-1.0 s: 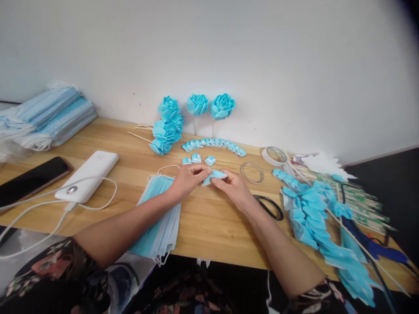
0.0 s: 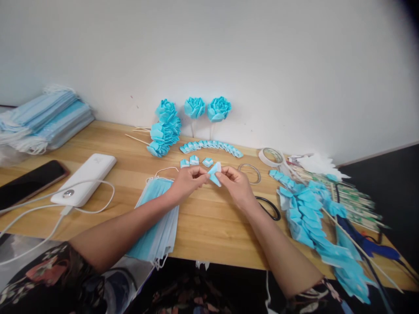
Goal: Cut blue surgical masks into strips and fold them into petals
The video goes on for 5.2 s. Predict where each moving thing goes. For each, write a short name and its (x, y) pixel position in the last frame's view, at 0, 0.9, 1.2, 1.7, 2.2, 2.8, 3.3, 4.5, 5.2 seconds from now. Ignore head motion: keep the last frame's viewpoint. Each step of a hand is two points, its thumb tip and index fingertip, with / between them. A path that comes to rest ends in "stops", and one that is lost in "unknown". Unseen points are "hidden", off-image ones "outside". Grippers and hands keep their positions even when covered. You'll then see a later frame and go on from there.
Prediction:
right hand: (215, 173)/(217, 177) (218, 172)/(217, 174) (214, 176)/(214, 179) (216, 174)/(215, 177) (216, 175)/(216, 178) (216, 174)/(216, 175) (216, 175)/(217, 179) (214, 176)/(218, 183) (217, 178)/(208, 171)

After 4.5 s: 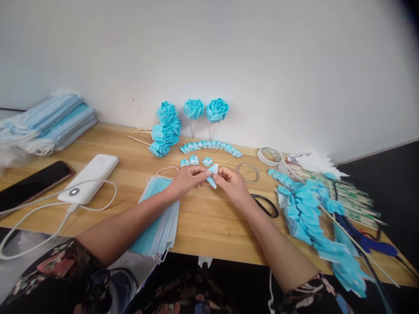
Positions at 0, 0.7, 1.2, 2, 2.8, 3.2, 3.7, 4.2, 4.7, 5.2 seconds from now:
small folded blue mask piece: (212, 175) (207, 169) (208, 167) (210, 168) (212, 178) (211, 179) stops
left hand: (212, 172)/(206, 182) (207, 168)/(201, 175) (212, 169)/(204, 177) (212, 172)/(205, 178) (213, 180)/(204, 187) (213, 181)/(206, 187) (215, 183)/(205, 187) (214, 179)/(206, 184) (213, 183)/(202, 188) (214, 182)/(205, 187)
right hand: (212, 175)/(216, 181) (215, 176)/(207, 169) (212, 175)/(210, 176) (212, 174)/(210, 171) (211, 176)/(212, 177) stops

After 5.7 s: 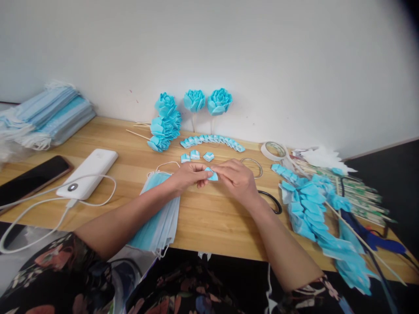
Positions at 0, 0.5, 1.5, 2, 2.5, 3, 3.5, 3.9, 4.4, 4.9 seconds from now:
right hand: (219, 171)/(207, 170) (220, 170)/(208, 166) (215, 172)/(211, 174) (218, 172)/(208, 171) (219, 171)/(208, 168) (218, 167)/(216, 171) (215, 171)/(218, 174) (215, 171)/(217, 174) (217, 170)/(218, 174) (239, 154)/(232, 156)

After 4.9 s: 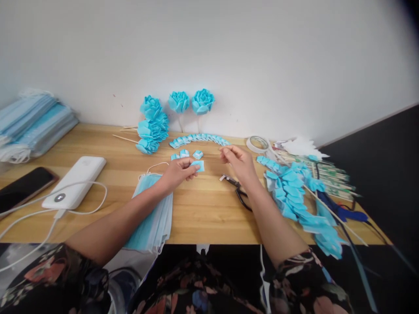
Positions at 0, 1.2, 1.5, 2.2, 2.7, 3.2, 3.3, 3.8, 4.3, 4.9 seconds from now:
small folded blue mask piece: (198, 166) (198, 167) (199, 169) (201, 174) (201, 175) (200, 173) (199, 173) (198, 171) (201, 170) (203, 172)
right hand: (224, 150)/(219, 152) (228, 178)/(225, 179) (230, 170)/(229, 172) (210, 170)/(203, 170) (209, 172)/(202, 171) (207, 170)/(202, 170) (207, 170)/(201, 170) (207, 174)/(200, 169) (207, 172)/(203, 160) (208, 172)/(202, 163)

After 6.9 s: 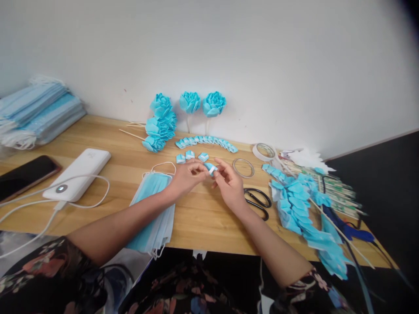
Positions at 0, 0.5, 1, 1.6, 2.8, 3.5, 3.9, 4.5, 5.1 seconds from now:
left hand: (209, 172)/(206, 177) (208, 172)/(207, 176) (205, 171)/(205, 176) (211, 173)/(209, 171) (206, 162)/(205, 174) (209, 172)/(203, 178) stops
right hand: (214, 172)/(213, 158) (213, 172)/(209, 160) (211, 174)/(208, 161) (214, 172)/(212, 160) (216, 173)/(214, 161) (240, 169)/(235, 159) (235, 189)/(229, 186) (237, 182)/(234, 182) (221, 171)/(217, 172)

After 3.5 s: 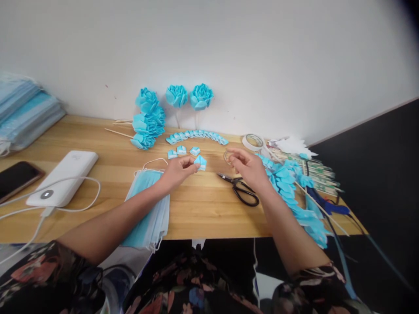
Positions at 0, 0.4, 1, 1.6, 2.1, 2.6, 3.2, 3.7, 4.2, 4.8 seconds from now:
small folded blue mask piece: (200, 163) (201, 163) (202, 163) (201, 165) (202, 166) (201, 165) (202, 165) (204, 166) (204, 168) (206, 170)
right hand: (230, 159)/(226, 151) (227, 179)/(222, 177) (229, 172)/(226, 173) (212, 163)/(208, 163) (212, 164)/(208, 165) (209, 167)/(203, 166) (214, 160)/(208, 153) (205, 168)/(201, 156) (208, 165)/(204, 155) (205, 167)/(204, 154)

